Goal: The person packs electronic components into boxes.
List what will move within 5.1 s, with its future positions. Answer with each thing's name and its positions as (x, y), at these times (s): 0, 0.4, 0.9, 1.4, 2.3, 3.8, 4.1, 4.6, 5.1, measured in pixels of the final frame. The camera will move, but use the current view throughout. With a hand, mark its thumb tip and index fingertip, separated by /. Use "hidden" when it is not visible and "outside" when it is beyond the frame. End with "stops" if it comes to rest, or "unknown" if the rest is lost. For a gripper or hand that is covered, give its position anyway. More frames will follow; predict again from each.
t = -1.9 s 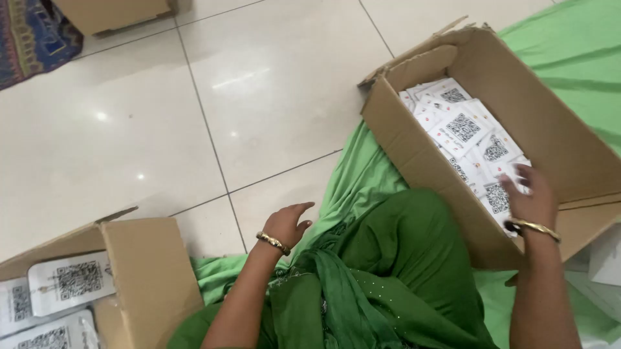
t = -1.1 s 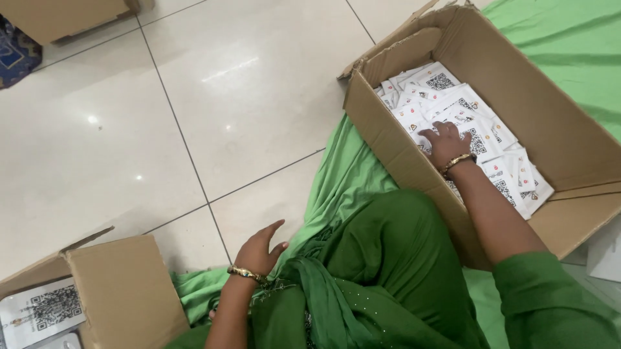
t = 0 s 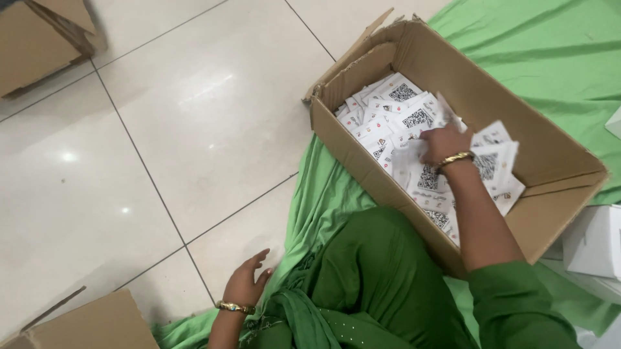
bunch of white QR code cards: (448, 147) (450, 89) (418, 115) (428, 112) hidden hidden hidden hidden hidden
left hand: (272, 271)/(268, 250) (277, 264)/(273, 243) (274, 266)/(270, 246) (272, 272)/(267, 252) (194, 263)/(161, 249) (211, 248)/(185, 257) (235, 246)/(225, 245) (224, 249)/(241, 251) (223, 243)/(247, 256)
right hand: (423, 162)/(422, 139) (475, 91)/(490, 87) (429, 131)/(441, 121) (456, 117)/(471, 101) (365, 191)/(376, 154) (273, 227)/(296, 228) (268, 234)/(282, 230) (278, 220)/(289, 225) (284, 217)/(296, 229)

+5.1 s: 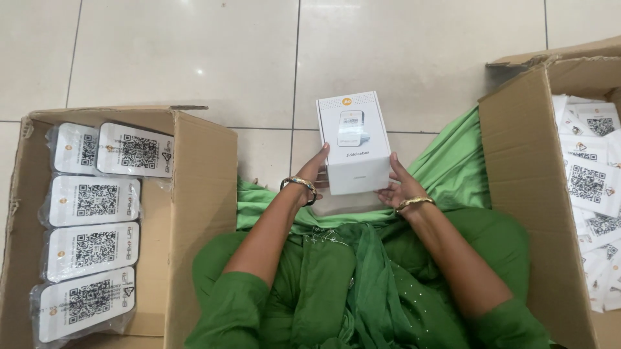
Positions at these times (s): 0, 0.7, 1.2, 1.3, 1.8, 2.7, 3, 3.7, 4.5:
small white product box: (354, 150) (361, 155) (336, 154) (336, 154) (336, 154) (357, 160) (363, 160) (364, 170) (344, 190)
white QR code card: hidden (363, 153) (384, 134) (422, 118) (619, 144) (578, 194) stops
plastic-wrapped QR code device: hidden hidden (349, 151) (349, 151) (349, 151) (349, 151) (365, 156) (363, 164) (382, 185)
left hand: (327, 145)/(327, 169) (339, 172)/(321, 145) (366, 166)/(352, 133) (409, 161)/(399, 127) (593, 154)/(614, 107) (356, 198)/(324, 151) (359, 200)/(331, 148) (356, 204)/(328, 145) (370, 164)/(344, 125)
right hand: (394, 157)/(387, 174) (399, 153)/(426, 114) (399, 155)/(408, 143) (428, 143)/(443, 126) (616, 158)/outside (384, 187)/(392, 161) (363, 142)/(381, 119) (362, 137)/(387, 131) (404, 135)/(385, 138)

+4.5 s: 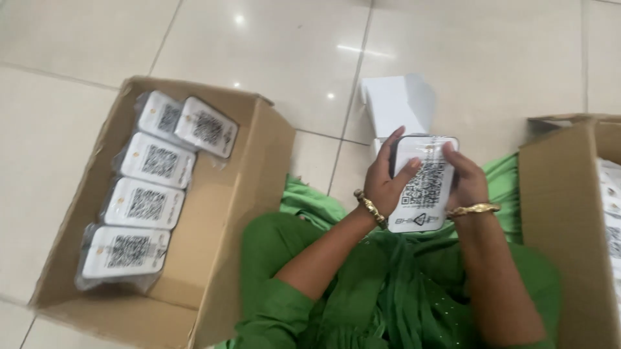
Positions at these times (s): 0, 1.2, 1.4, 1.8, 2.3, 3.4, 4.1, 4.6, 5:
small white product box: (390, 150) (390, 150) (390, 150) (390, 150) (390, 150) (408, 177) (394, 183) (393, 178) (396, 169)
plastic-wrapped QR code device: (423, 183) (205, 178) (204, 177) (195, 175) stops
left hand: (418, 161)/(398, 126) (208, 189)/(183, 187) (208, 188)/(184, 189) (209, 151)/(180, 121) (193, 139)/(171, 113) (371, 184)/(373, 137) (349, 181)/(362, 146) (361, 211)/(359, 199) (359, 206)/(349, 162)
right hand: (449, 146)/(429, 147) (228, 156)/(225, 146) (225, 157)/(222, 148) (216, 162)/(214, 155) (290, 152)/(291, 145) (412, 199)/(450, 152) (414, 206)/(417, 175) (396, 222)/(406, 196) (393, 217)/(418, 172)

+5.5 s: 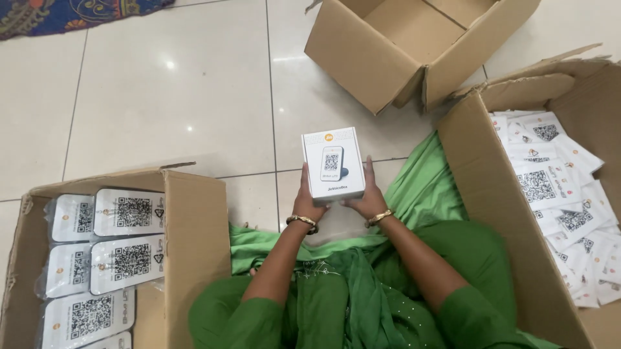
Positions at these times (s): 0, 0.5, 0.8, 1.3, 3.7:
small white product box: (333, 166) (316, 180) (338, 176) (365, 167) hidden
empty brown cardboard box: (419, 39) (389, 40) (285, 32) (83, 102) (142, 64)
left hand: (325, 204)/(304, 163) (310, 196)/(283, 178) (337, 191)/(310, 172) (332, 181)/(305, 169) (359, 205)/(356, 188)
right hand: (344, 200)/(357, 159) (387, 93)/(408, 54) (302, 69)/(304, 66) (194, 139)/(172, 129) (591, 212)/outside

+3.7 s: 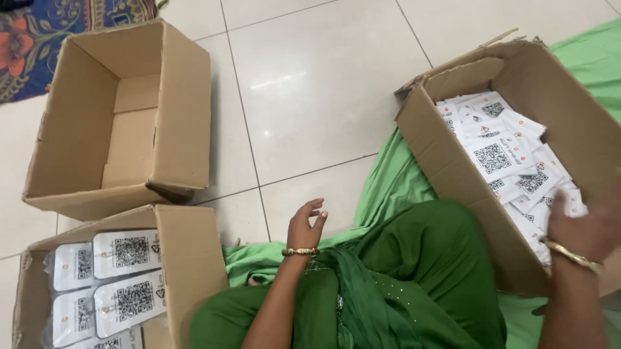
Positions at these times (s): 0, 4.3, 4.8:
empty brown cardboard box: (121, 118) outside outside
left hand: (328, 215)/(323, 201) outside (49, 341)/(16, 345)

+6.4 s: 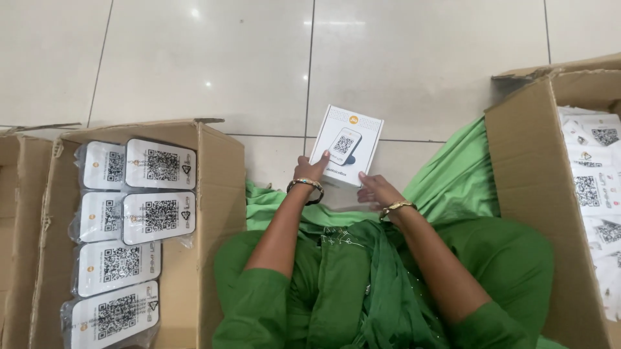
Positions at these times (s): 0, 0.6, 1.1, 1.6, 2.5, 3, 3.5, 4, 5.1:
small white product box: (346, 145) (356, 154) (368, 157) (379, 161) (343, 161) (343, 161) (363, 174) (378, 176) (359, 166)
white QR code card: hidden hidden hidden hidden (569, 116) outside outside hidden hidden
plastic-wrapped QR code device: hidden hidden hidden hidden (341, 158) (341, 158) (364, 171) (376, 171) (142, 270)
left hand: (329, 153)/(308, 163) (336, 155)/(321, 166) (343, 157)/(336, 187) (361, 184)/(354, 204) (544, 153)/(526, 112) (450, 160)/(456, 127) (360, 211)/(323, 164) (371, 209)/(334, 160) (122, 286)/(99, 287)
right hand: (361, 173)/(366, 181) (374, 177)/(376, 183) (391, 180)/(394, 183) (430, 170)/(432, 167) (588, 163)/outside (595, 164)/outside (368, 156)/(381, 133) (362, 146)/(389, 136) (193, 234)/(189, 218)

